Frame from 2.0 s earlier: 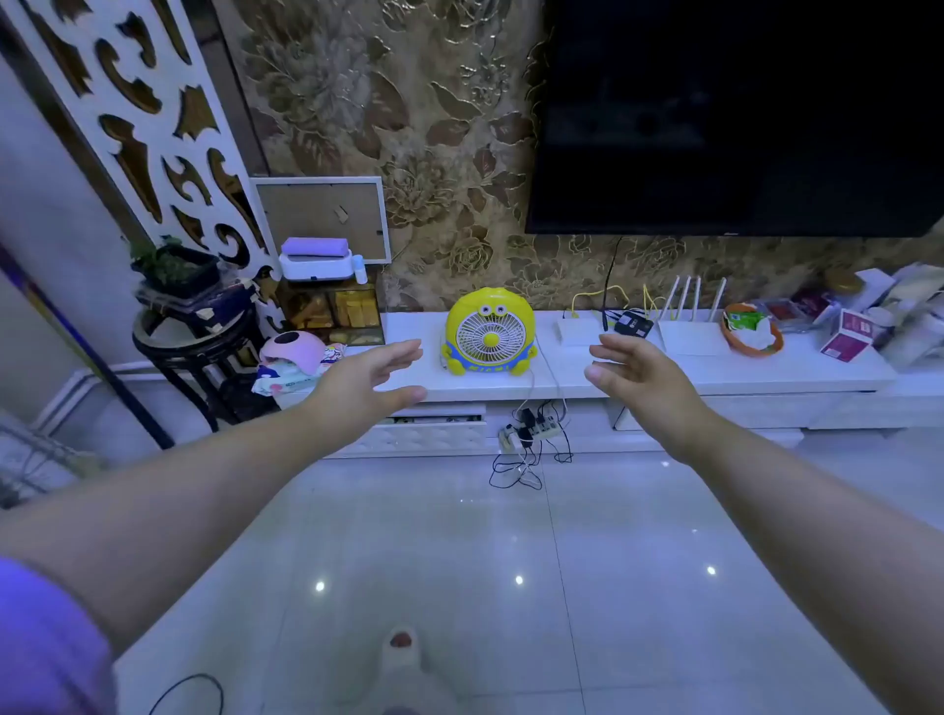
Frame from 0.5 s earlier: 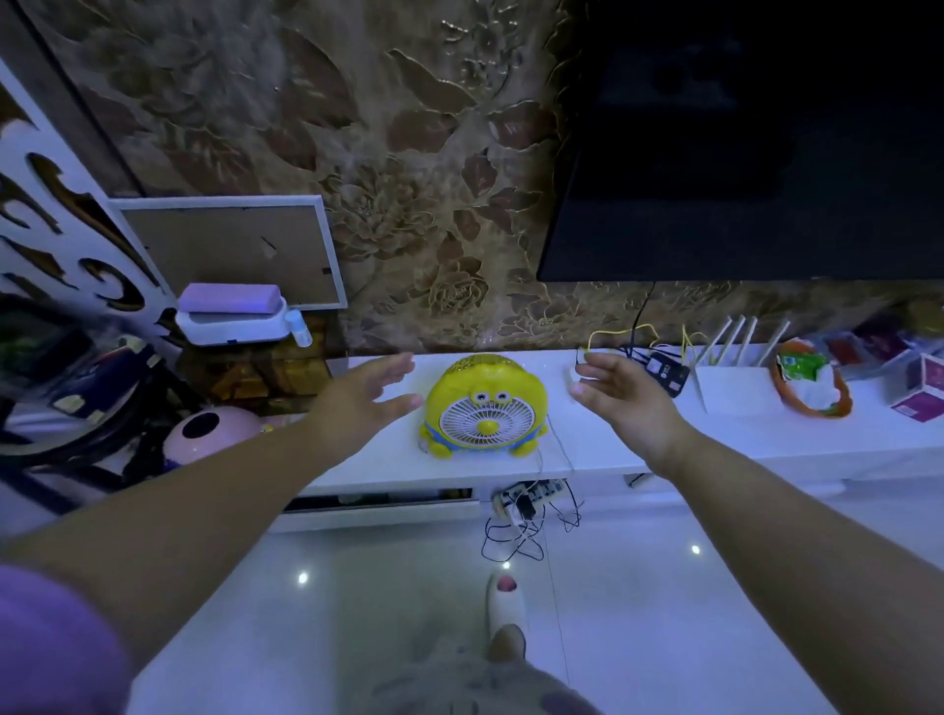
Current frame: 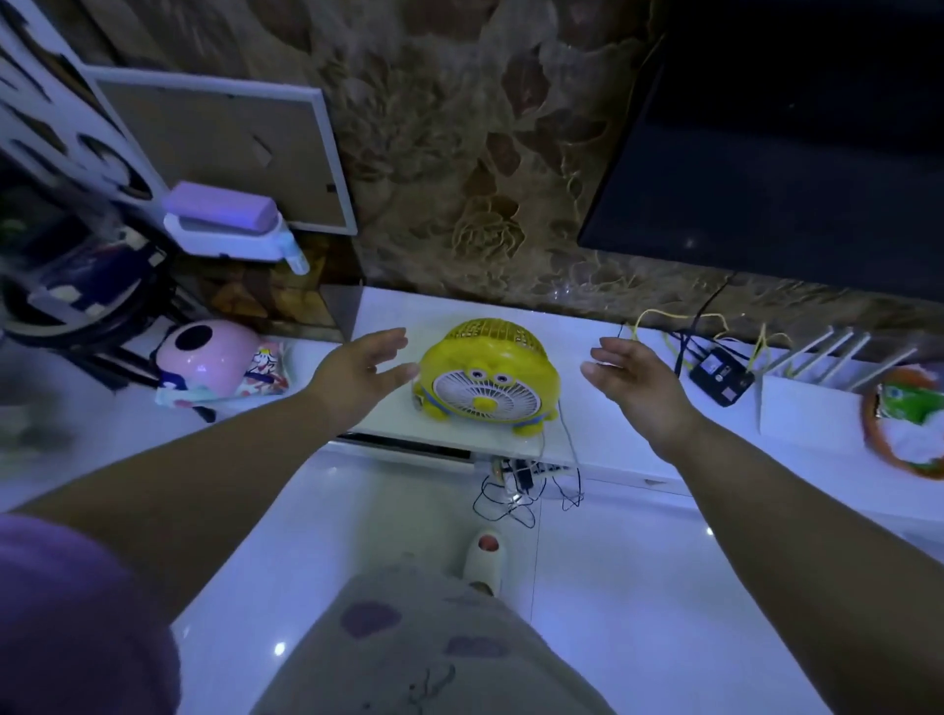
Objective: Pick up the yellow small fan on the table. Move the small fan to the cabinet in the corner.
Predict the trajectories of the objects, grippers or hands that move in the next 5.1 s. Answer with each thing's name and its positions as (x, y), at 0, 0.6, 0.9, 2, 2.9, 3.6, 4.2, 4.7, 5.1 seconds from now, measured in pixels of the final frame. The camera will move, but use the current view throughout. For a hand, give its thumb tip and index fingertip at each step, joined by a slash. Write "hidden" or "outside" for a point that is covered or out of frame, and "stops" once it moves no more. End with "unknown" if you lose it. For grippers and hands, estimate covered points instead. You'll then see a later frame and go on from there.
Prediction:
small yellow cartoon fan: (487, 377) (487, 377) (487, 377) (493, 375) (496, 370) (464, 356) (459, 278) (450, 202) (424, 133)
white power plug with cord: hidden hidden hidden hidden hidden hidden (354, 342) (318, 307) (260, 266)
left hand: (415, 367)/(406, 330) (412, 352)/(398, 329) (415, 357)/(403, 329) (433, 394)/(426, 376) (442, 388)/(431, 381) (408, 381)/(406, 367) (390, 322)/(392, 299) (354, 248)/(367, 231) (276, 151)/(311, 149)
right hand: (583, 364)/(594, 341) (563, 341)/(572, 338) (532, 348)/(548, 333) (529, 408)/(550, 368) (527, 408)/(538, 393) (503, 386)/(516, 365) (515, 318)/(517, 298) (534, 246)/(534, 226) (528, 185)/(523, 165)

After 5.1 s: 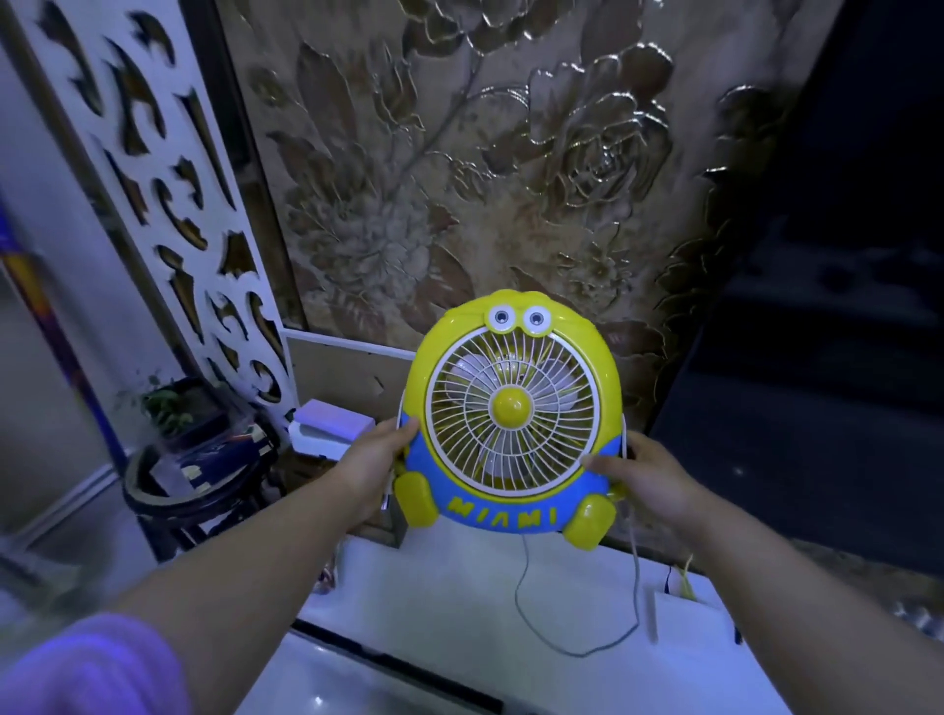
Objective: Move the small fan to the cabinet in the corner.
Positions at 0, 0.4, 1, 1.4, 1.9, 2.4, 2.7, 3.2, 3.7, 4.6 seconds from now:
small yellow cartoon fan: (510, 411) (489, 381) (554, 402) (788, 578) outside hidden hidden hidden hidden hidden
white power plug with cord: (388, 494) (358, 464) (395, 455) (538, 550) outside outside hidden hidden hidden hidden
left hand: (418, 420)/(438, 418) (392, 387)/(412, 386) (447, 383)/(474, 387) (625, 498)/(653, 511) outside unknown
right hand: (583, 459)/(579, 443) (564, 429)/(565, 408) (634, 490)/(646, 464) outside unknown

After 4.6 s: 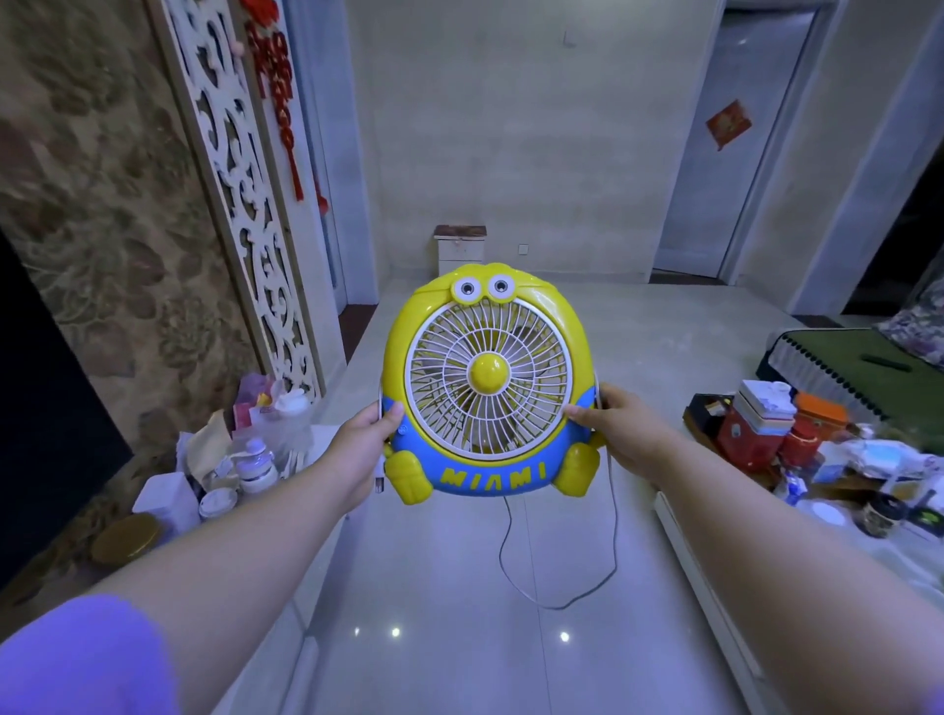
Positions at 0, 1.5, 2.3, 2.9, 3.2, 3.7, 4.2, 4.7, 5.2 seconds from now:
small yellow cartoon fan: (488, 379) (472, 277) (512, 239) (511, 235) (497, 229) (479, 222) (479, 214) stops
white power plug with cord: (381, 475) (399, 320) (461, 278) (465, 268) (453, 259) (437, 247) (445, 236) (457, 227) (454, 225)
left hand: (402, 400)/(416, 401) (418, 285)/(426, 286) (472, 245)/(476, 249) (474, 242)/(478, 245) (462, 235)/(465, 238) (448, 222)/(451, 227) (451, 218)/(455, 220) (462, 212)/(466, 211) (460, 212)/(462, 216)
right hand: (563, 408)/(557, 393) (510, 298)/(512, 291) (546, 255)/(543, 252) (541, 247)/(538, 245) (526, 240)/(523, 239) (503, 234)/(503, 232) (501, 222)/(500, 221) (508, 215)/(506, 213) (502, 214)/(501, 213)

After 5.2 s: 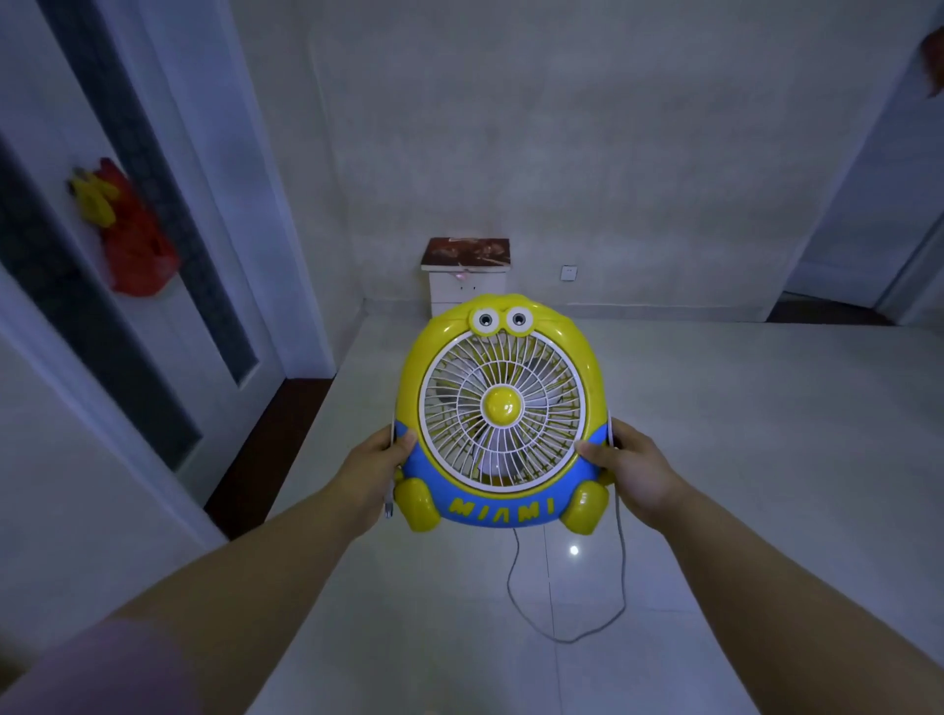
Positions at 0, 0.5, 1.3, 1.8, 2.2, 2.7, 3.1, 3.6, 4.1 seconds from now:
small yellow cartoon fan: (501, 408) (464, 319) (480, 232) (482, 215) (466, 197) (462, 179) (482, 166) (507, 158) (505, 158)
white power plug with cord: (389, 500) (373, 380) (424, 284) (433, 259) (418, 232) (417, 210) (442, 196) (472, 187) (471, 183)
left hand: (415, 432)/(427, 428) (395, 330)/(407, 333) (433, 245)/(439, 248) (439, 228)/(444, 228) (427, 203)/(431, 208) (427, 186)/(431, 189) (450, 174)/(453, 177) (477, 165)/(477, 170) (477, 164)/(480, 167)
right hand: (577, 446)/(569, 422) (518, 348)/(519, 334) (523, 244)/(521, 239) (519, 225)/(517, 221) (498, 207)/(497, 204) (491, 188)/(491, 185) (509, 173)/(508, 171) (533, 163)/(531, 160) (529, 164)/(528, 162)

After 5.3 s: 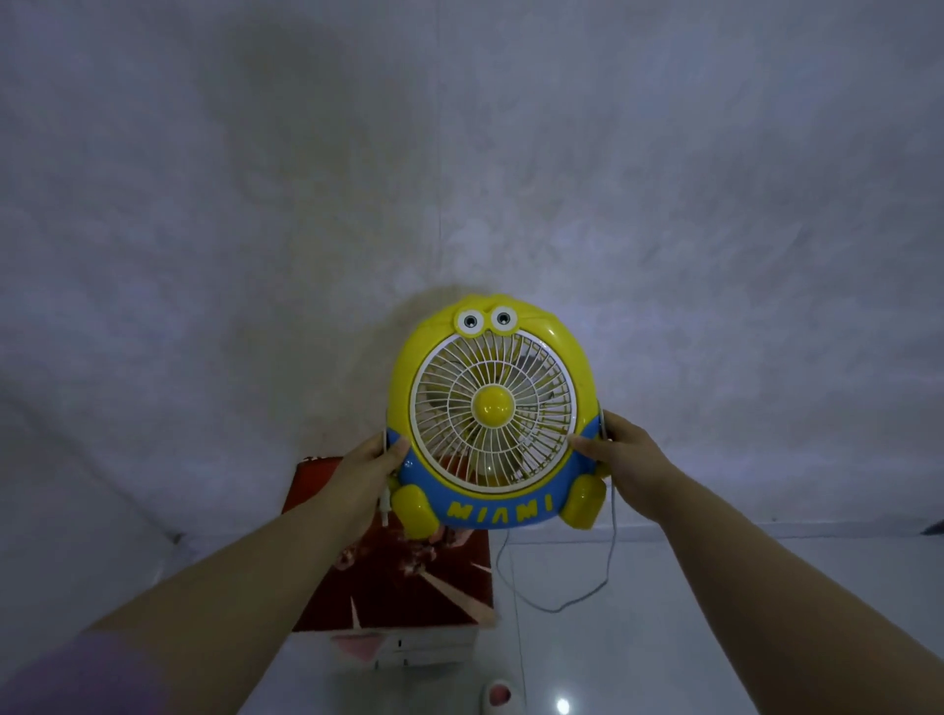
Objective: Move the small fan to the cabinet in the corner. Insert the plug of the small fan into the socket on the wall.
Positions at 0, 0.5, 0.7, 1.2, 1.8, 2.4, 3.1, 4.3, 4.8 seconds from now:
small yellow cartoon fan: (493, 410) (492, 392) (463, 407) (407, 441) (387, 480) (380, 500) (367, 477) (386, 476) (387, 484)
white power plug with cord: (385, 509) hidden hidden hidden hidden (311, 554) hidden hidden hidden
left hand: (406, 436)/(415, 429) (444, 436)/(435, 421) (420, 446)/(405, 430) (362, 481)/(354, 460) (342, 521)/(330, 503) (339, 544)/(314, 530) (318, 504)/(321, 473) (384, 458)/(368, 443) (383, 463)/(364, 442)
right hand: (568, 438)/(563, 411) (555, 406)/(547, 388) (520, 426)/(515, 405) (461, 463)/(465, 443) (436, 501)/(441, 478) (428, 519)/(433, 494) (423, 474)/(407, 451) (424, 478)/(409, 462) (425, 485)/(412, 467)

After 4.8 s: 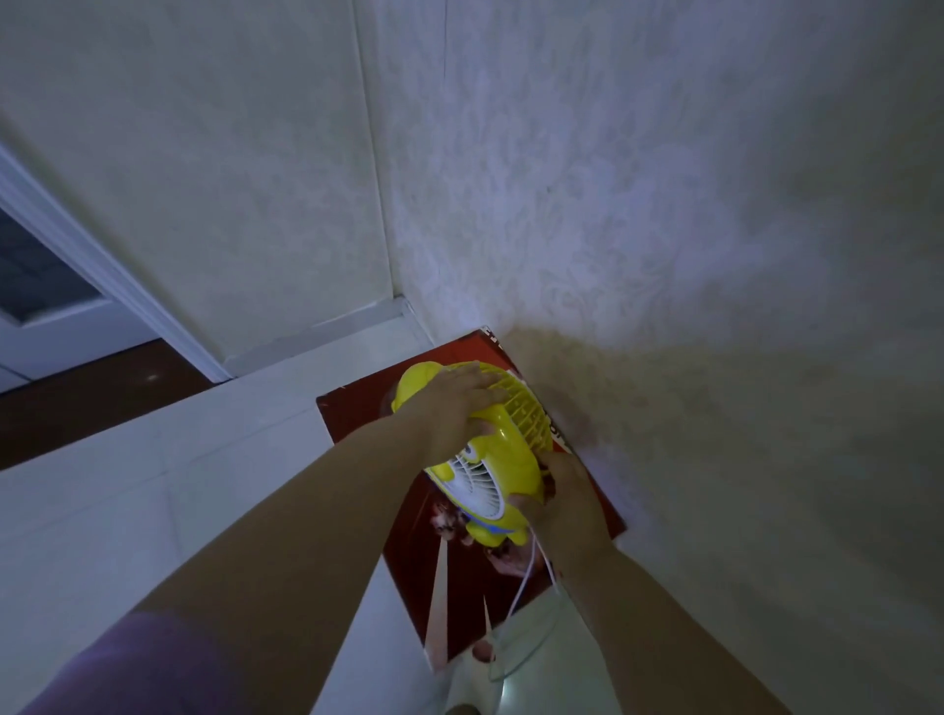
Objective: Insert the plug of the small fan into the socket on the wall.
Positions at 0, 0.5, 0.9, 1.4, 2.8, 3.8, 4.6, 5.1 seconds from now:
small yellow cartoon fan: (479, 447) (475, 448) (466, 434) (466, 446) (461, 457) stops
white power plug with cord: hidden (392, 435) (392, 435) hidden hidden hidden (524, 361) (499, 407)
left hand: (492, 426)/(506, 382) (491, 430)/(490, 377) (510, 474)/(520, 405) (521, 492)/(533, 424) (512, 487)/(518, 474) (459, 629)/(453, 615) (317, 705)/(321, 694) (317, 709)/(323, 691)
right hand: (508, 500)/(524, 463) (500, 499)/(527, 462) (510, 503)/(526, 459) (526, 511)/(535, 460) (547, 457)/(535, 461) (527, 368)/(514, 366) (531, 457)/(511, 400) (506, 540)/(482, 480)

